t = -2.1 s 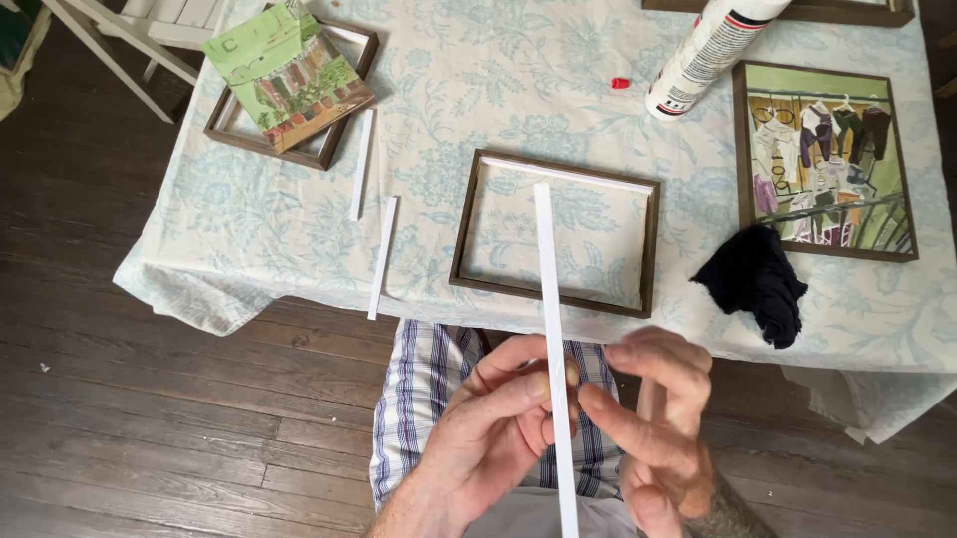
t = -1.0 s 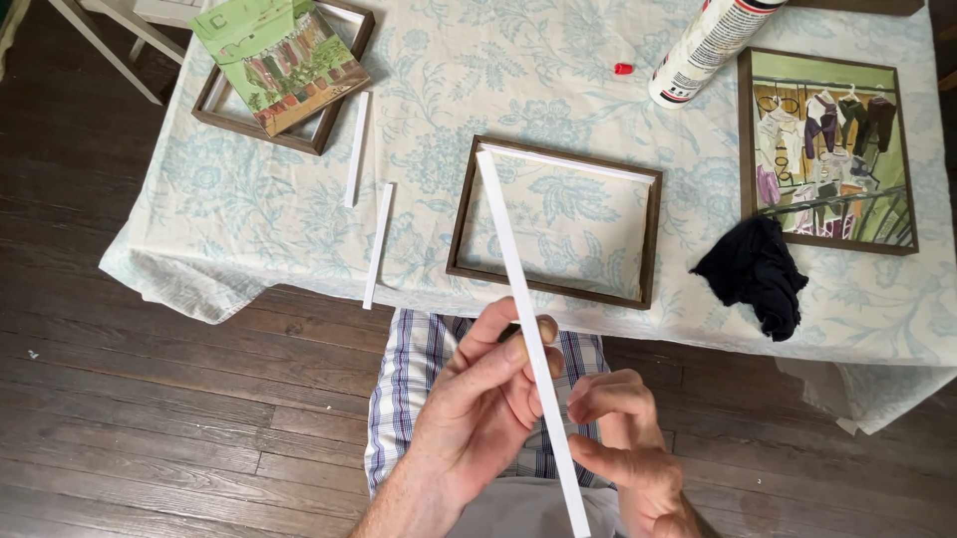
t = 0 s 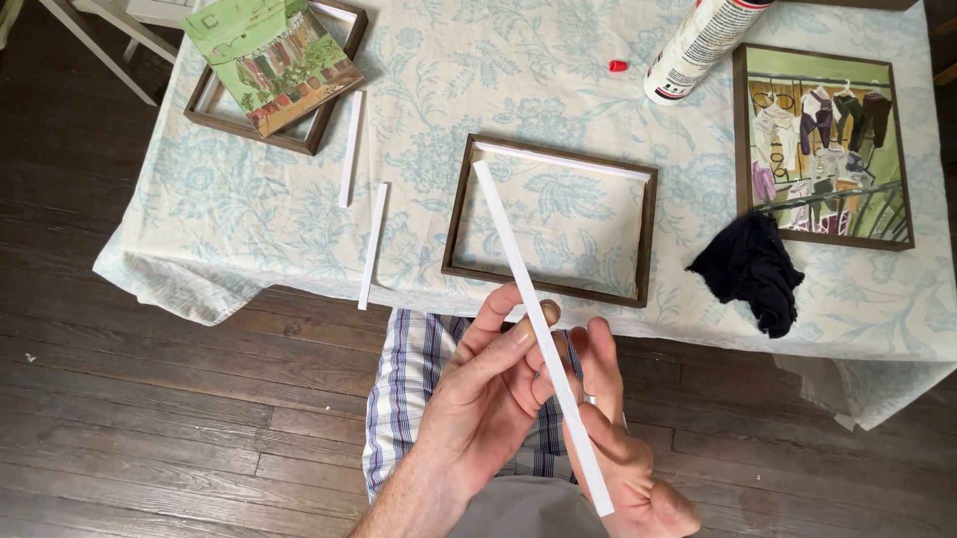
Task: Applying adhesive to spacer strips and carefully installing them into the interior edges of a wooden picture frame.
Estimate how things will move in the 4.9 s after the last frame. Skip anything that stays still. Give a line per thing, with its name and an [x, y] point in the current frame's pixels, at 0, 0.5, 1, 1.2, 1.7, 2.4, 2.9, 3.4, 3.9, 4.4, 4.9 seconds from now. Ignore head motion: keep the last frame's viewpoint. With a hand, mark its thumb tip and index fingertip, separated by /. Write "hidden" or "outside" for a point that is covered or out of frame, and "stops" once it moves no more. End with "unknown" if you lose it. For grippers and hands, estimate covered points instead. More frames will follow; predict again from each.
long white spacer strip: [541, 336] [531, 324] [534, 303] [536, 288] [559, 252] [560, 245] [553, 253] [548, 257] [543, 264] [540, 273] [539, 276]
left hand: [527, 331]/[529, 294] [523, 330]/[523, 293] [519, 333]/[528, 302] [505, 320]/[520, 292] [542, 261]/[563, 250] [555, 243]/[567, 244] [546, 251]/[561, 253] [546, 254]/[557, 259] [544, 265]/[555, 269] [544, 275]/[553, 281] [541, 277]/[552, 283]
right hand: [664, 490]/[587, 418] [684, 444]/[644, 370] [669, 334]/[717, 231] [712, 257]/[803, 162] [679, 234]/[728, 158] [665, 227]/[685, 182] [653, 239]/[671, 193] [646, 251]/[659, 200] [626, 312]/[629, 225] [622, 307]/[628, 235] [627, 310]/[620, 247]

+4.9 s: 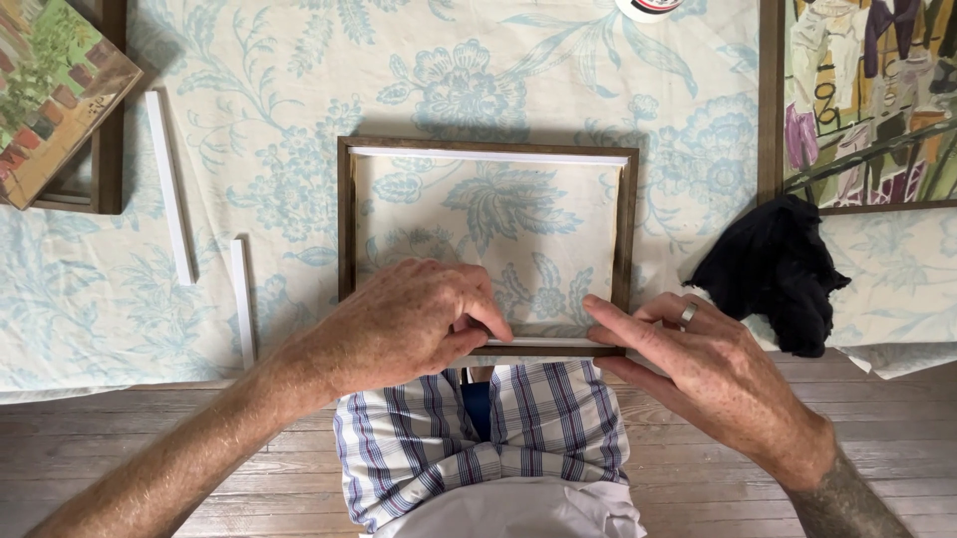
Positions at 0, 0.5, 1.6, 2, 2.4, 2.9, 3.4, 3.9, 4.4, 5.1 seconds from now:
long white spacer strip: [484, 341] [488, 344] [486, 345] [493, 346] [493, 344] [499, 329] [495, 331] [493, 333] [496, 334] [502, 329]
left hand: [489, 340]/[505, 345] [493, 341]/[499, 348] [376, 363]/[397, 352] [378, 359]/[408, 341] [381, 364]/[413, 337] [384, 346]/[420, 328] [389, 349]/[417, 328] [368, 337]/[392, 343] [395, 337]/[373, 337] [364, 327]/[376, 339]
right hand: [607, 366]/[590, 299] [607, 367]/[585, 299] [606, 377]/[593, 303] [610, 372]/[594, 302] [618, 368]/[598, 300] [582, 342]/[574, 276] [501, 348]/[483, 278] [430, 352]/[419, 251] [418, 349]/[402, 260] [451, 351]/[430, 267]

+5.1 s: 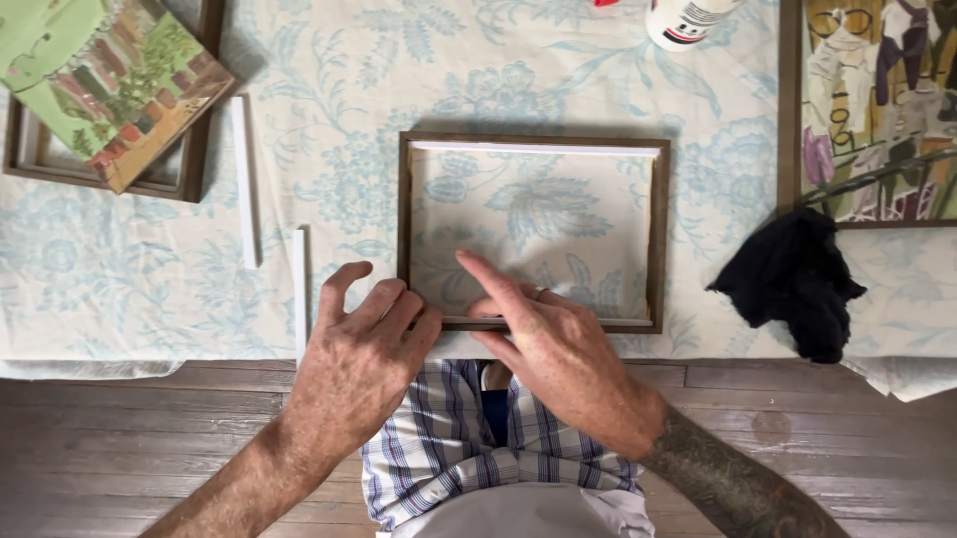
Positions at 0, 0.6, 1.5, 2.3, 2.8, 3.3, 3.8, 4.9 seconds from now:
left hand: [402, 313]/[413, 324] [396, 312]/[413, 317] [402, 321]/[414, 319] [391, 319]/[412, 324] [420, 325]/[413, 326] [416, 322]/[423, 307] [437, 331]/[419, 293] [395, 338]/[418, 328]
right hand: [479, 341]/[466, 258] [630, 340]/[619, 277] [493, 336]/[489, 259] [596, 343]/[603, 275] [575, 346]/[577, 264] [466, 338]/[459, 251] [449, 333]/[413, 257] [545, 361]/[553, 277]

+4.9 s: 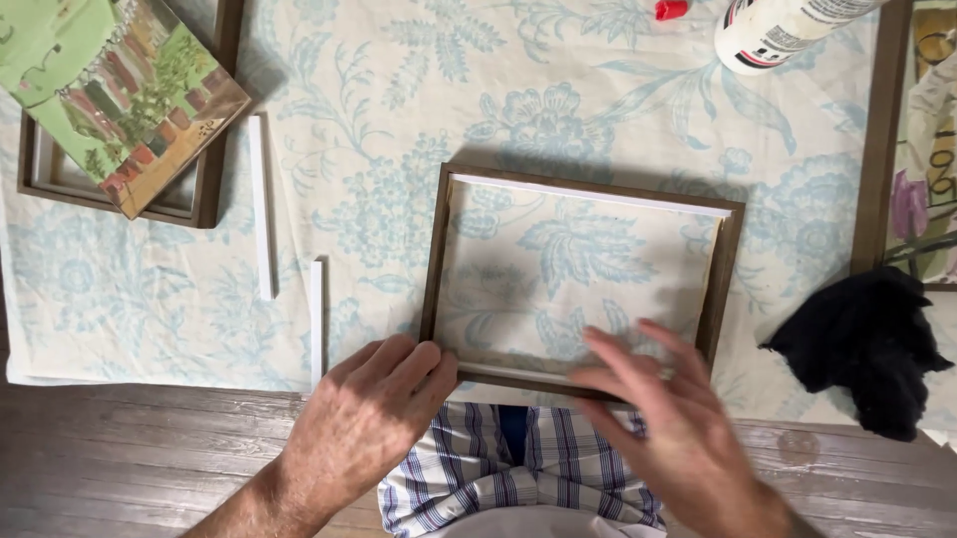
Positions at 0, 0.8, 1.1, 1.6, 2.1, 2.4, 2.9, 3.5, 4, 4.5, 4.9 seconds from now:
long white spacer strip: [559, 381] [564, 384] [567, 384] [441, 284] [534, 171] [530, 171] [537, 134] hidden hidden hidden hidden
empty wooden picture frame: [577, 285] [577, 285] [577, 285] [532, 282] [559, 264] [551, 254] [543, 234] [575, 251] [584, 299] stops
left hand: [416, 375]/[441, 369] [452, 375]/[441, 370] [461, 408]/[464, 403] [461, 287]/[426, 233] [481, 191]/[580, 122] [533, 374]/[532, 360] [488, 353]/[495, 336] [414, 332]/[376, 258] [442, 359]/[420, 329] [445, 353]/[418, 332] [443, 346]/[416, 328]
right hand: [576, 413]/[592, 331] [648, 419]/[669, 340] [650, 284]/[743, 153] [618, 421]/[684, 299] [636, 377]/[640, 312] [625, 372]/[627, 318] [588, 346]/[602, 329] [598, 345]/[605, 322] [594, 376]/[582, 351] [531, 382]/[523, 349] [528, 387]/[510, 346]

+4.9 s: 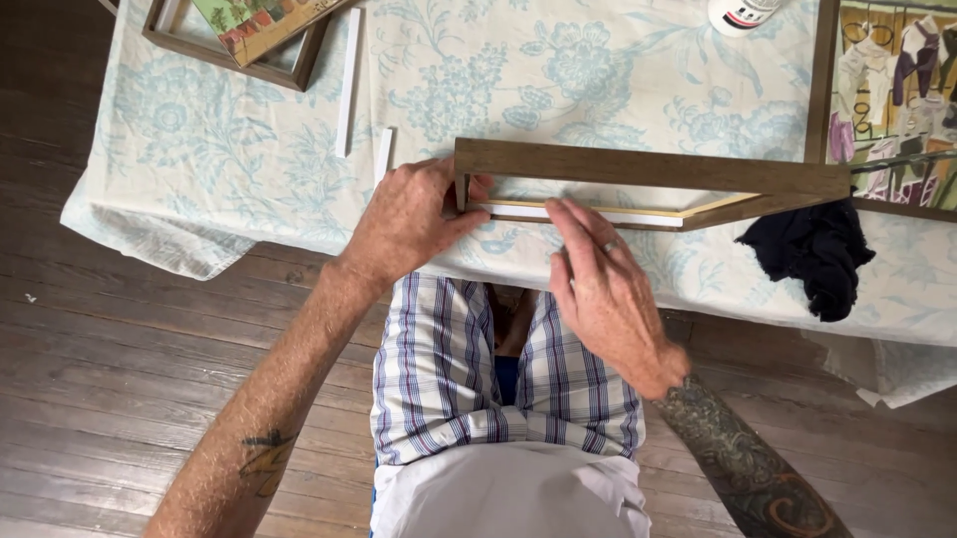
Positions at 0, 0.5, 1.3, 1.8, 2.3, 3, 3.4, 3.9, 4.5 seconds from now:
left hand: [490, 215]/[470, 198] [484, 219]/[470, 192] [469, 213]/[461, 176] [477, 219]/[459, 188] [476, 213]/[462, 186] [474, 219]/[460, 192] [477, 220]/[465, 161] [477, 223]/[468, 177] [474, 226]/[463, 178]
right hand: [557, 254]/[552, 205] [534, 257]/[518, 209] [538, 265]/[525, 202] [648, 275]/[661, 212] [519, 277]/[514, 209] [653, 276]/[674, 210] [560, 275]/[563, 215] [553, 266]/[543, 205] [502, 256]/[484, 186]

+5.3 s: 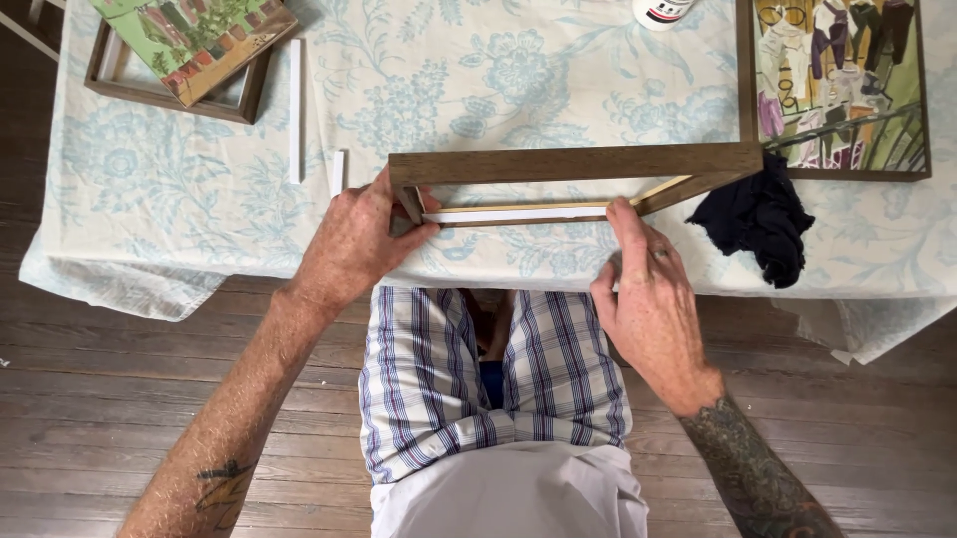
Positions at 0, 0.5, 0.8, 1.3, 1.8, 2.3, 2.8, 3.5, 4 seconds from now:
long white spacer strip: hidden hidden hidden [609, 221] [544, 206] stops
empty wooden picture frame: [547, 191] [542, 167] [569, 152] [529, 120] [569, 158] [564, 171] stops
left hand: [436, 228]/[416, 189] [427, 232]/[431, 203] [416, 213]/[434, 169] outside [530, 180]/outside [440, 202]/[442, 168] [438, 194]/[435, 145] [440, 200]/[435, 153] [436, 196]/[426, 149]
right hand: [611, 269]/[616, 203] [558, 199]/[636, 49] [456, 94]/outside [770, 126]/[890, 46] [655, 213]/[761, 134] [637, 276]/[633, 262] [520, 247]/[516, 209] [455, 248]/[442, 203] [556, 256]/[557, 212]

